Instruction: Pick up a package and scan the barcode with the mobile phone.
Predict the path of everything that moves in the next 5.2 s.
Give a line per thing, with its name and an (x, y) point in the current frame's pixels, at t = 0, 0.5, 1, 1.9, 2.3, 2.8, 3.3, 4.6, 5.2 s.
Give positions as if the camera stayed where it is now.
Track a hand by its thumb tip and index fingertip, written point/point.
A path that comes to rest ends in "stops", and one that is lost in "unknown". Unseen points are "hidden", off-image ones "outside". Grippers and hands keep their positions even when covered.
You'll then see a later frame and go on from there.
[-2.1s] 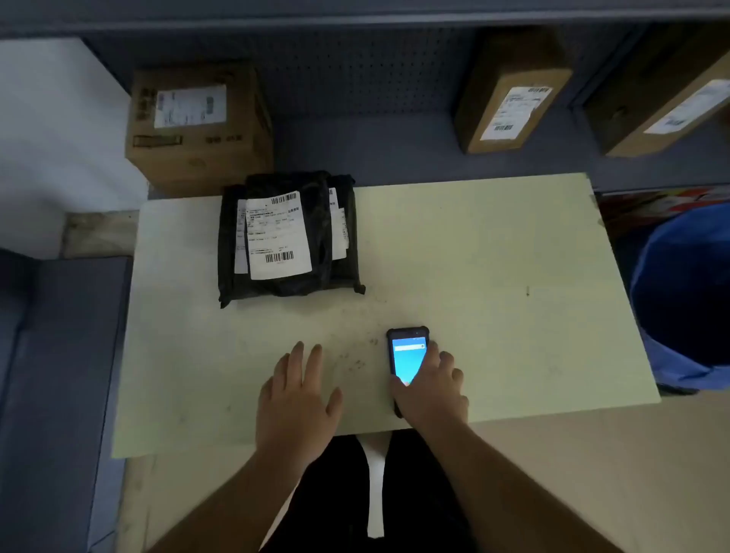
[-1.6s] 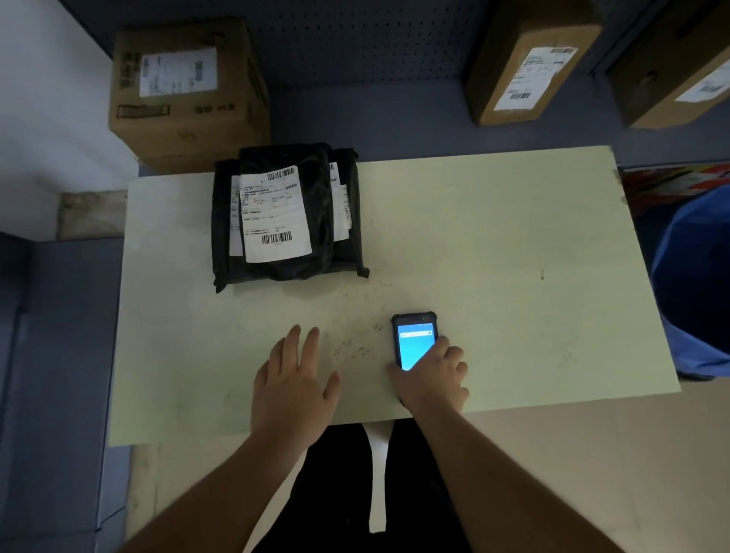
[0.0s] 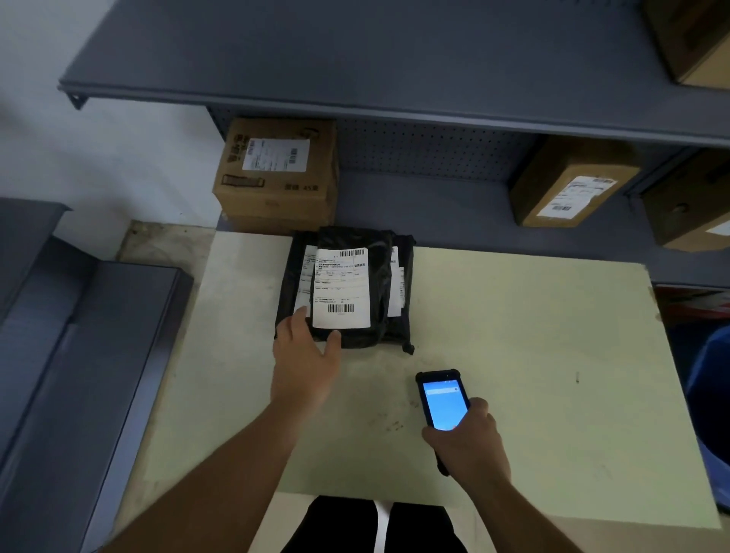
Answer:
black handheld phone scanner: (448, 420) (444, 411) (448, 413) (459, 420) (465, 426) (469, 438) (476, 447) (571, 444) (640, 444)
black mailer bag with white label: (350, 286) (348, 286) (349, 286) (368, 288) (386, 305) (400, 315) (409, 319) (475, 326) (521, 322)
left hand: (335, 334)/(302, 307) (345, 313)/(315, 313) (351, 317)/(325, 318) (366, 328)/(359, 318) (381, 352)/(358, 336) (400, 369)/(373, 348) (399, 378)/(380, 357) (477, 372)/(455, 356) (534, 361)/(509, 352)
right hand: (426, 434)/(461, 410) (427, 428)/(453, 404) (430, 429)/(456, 405) (442, 439)/(468, 406) (454, 444)/(477, 410) (449, 454)/(472, 432) (450, 457)/(478, 442) (556, 452)/(574, 435) (624, 445)/(640, 432)

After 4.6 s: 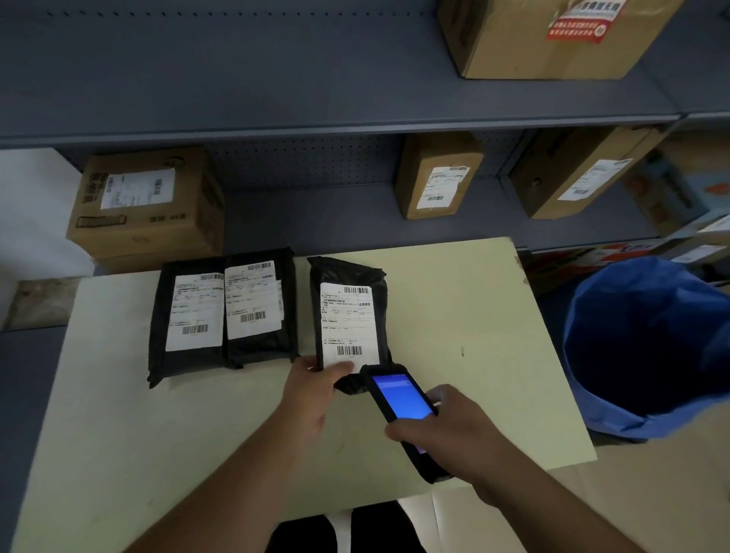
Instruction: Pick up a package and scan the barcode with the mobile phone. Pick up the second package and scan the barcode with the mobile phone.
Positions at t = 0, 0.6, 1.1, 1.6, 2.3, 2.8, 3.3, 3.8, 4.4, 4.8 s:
black handheld phone scanner: (409, 418) (477, 403) (507, 396) (522, 403) (445, 399) (345, 410) (277, 416) (263, 412) (278, 409) (290, 415)
black mailer bag with white label: (349, 324) (396, 312) (428, 295) (451, 286) stops
left hand: (352, 368)/(336, 357) (406, 346)/(393, 342) (428, 326)/(411, 316) (443, 322)/(441, 310) (374, 326)/(357, 312) (273, 339)/(264, 322) (183, 353)/(167, 341) (197, 342)/(170, 346) (227, 340)/(179, 346) (210, 346)/(176, 352)
right hand: (391, 430)/(415, 410) (459, 408)/(479, 392) (493, 394)/(514, 379) (508, 399)/(527, 387) (428, 408)/(452, 386) (324, 426)/(355, 402) (256, 431)/(288, 404) (242, 423)/(278, 393) (256, 420)/(293, 394) (265, 428)/(302, 401)

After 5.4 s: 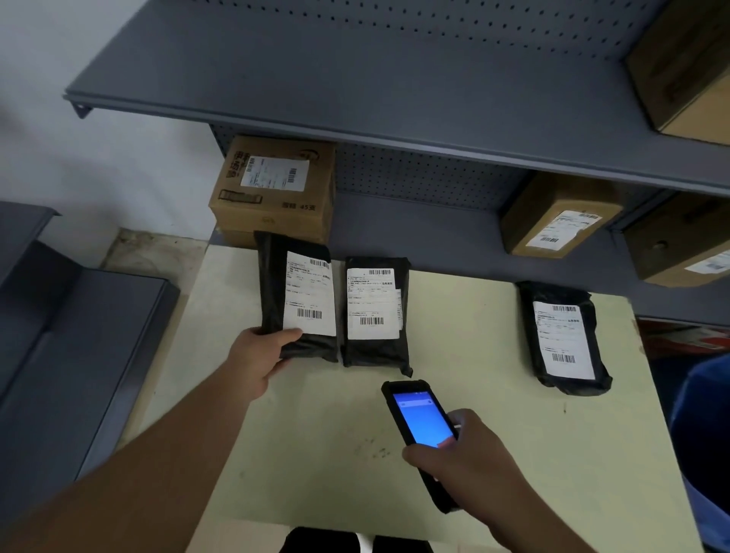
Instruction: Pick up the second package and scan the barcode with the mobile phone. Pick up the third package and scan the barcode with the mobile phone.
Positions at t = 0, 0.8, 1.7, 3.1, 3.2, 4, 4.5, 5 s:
black handheld phone scanner: (428, 441) (420, 398) (423, 402) (599, 435) (611, 437) (667, 458) (626, 451) (546, 428)
black mailer bag with white label: (299, 298) (342, 280) (343, 283) (472, 326) (475, 326) (499, 324) (510, 329) (507, 328)
left hand: (301, 334)/(292, 331) (340, 345)/(315, 318) (340, 348)/(315, 321) (481, 361)/(467, 358) (484, 362)/(472, 358) (507, 356)/(491, 349) (499, 358)/(482, 348) (447, 344)/(425, 325)
right hand: (404, 457)/(433, 431) (394, 409)/(423, 400) (398, 410)/(423, 397) (584, 435)/(594, 431) (595, 437)/(606, 431) (652, 453)/(660, 452) (613, 449)/(625, 446) (533, 435)/(546, 427)

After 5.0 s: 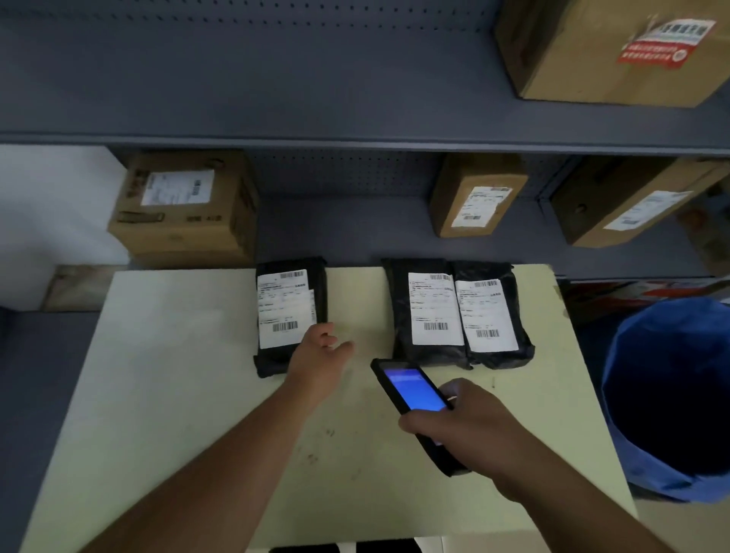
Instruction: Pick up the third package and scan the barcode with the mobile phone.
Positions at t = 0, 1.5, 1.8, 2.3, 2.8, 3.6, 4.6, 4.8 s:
black handheld phone scanner: (422, 413) (349, 405) (357, 414) (368, 418) (363, 413) (327, 406) (378, 403) (408, 410)
black mailer bag with overlapping labels: (290, 315) (295, 310) (301, 308) (303, 318) (296, 325) (287, 318) (323, 291) (354, 286)
left hand: (351, 339)/(333, 324) (315, 339)/(271, 342) (323, 339)/(275, 336) (312, 358)/(298, 350) (297, 376)/(289, 359) (290, 382)/(271, 350) (331, 346)/(319, 327) (360, 337)/(352, 320)
right hand: (404, 424)/(427, 412) (329, 411)/(358, 401) (335, 420)/(366, 408) (350, 426)/(376, 413) (339, 423)/(373, 412) (300, 420)/(338, 401) (355, 414)/(387, 403) (388, 420)/(415, 407)

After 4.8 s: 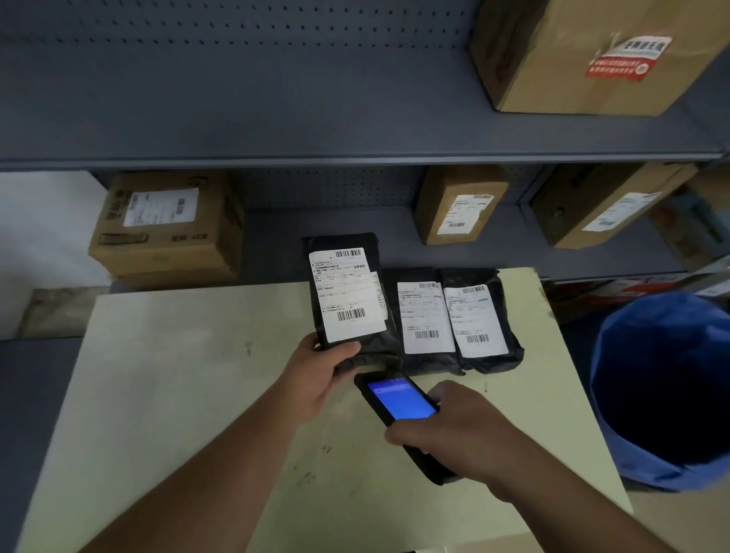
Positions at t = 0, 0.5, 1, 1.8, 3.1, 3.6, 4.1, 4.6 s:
black handheld phone scanner: (409, 422) (500, 438) (552, 449) (520, 445) (359, 474) (350, 492) (349, 485) (349, 481)
black mailer bag with overlapping labels: (349, 299) (422, 300) (469, 306) (464, 310) stops
left hand: (357, 349)/(348, 333) (431, 341)/(418, 329) (480, 339)/(465, 329) (447, 339)/(422, 329) (278, 420)/(267, 410) (272, 450)/(266, 435) (266, 468)/(266, 450) (255, 486)/(257, 470)
right hand: (390, 434)/(416, 418) (485, 448)/(502, 434) (538, 453)/(552, 444) (508, 456)/(523, 442) (345, 491)/(377, 468) (330, 504)/(365, 484) (328, 495)/(367, 475) (324, 489)/(370, 463)

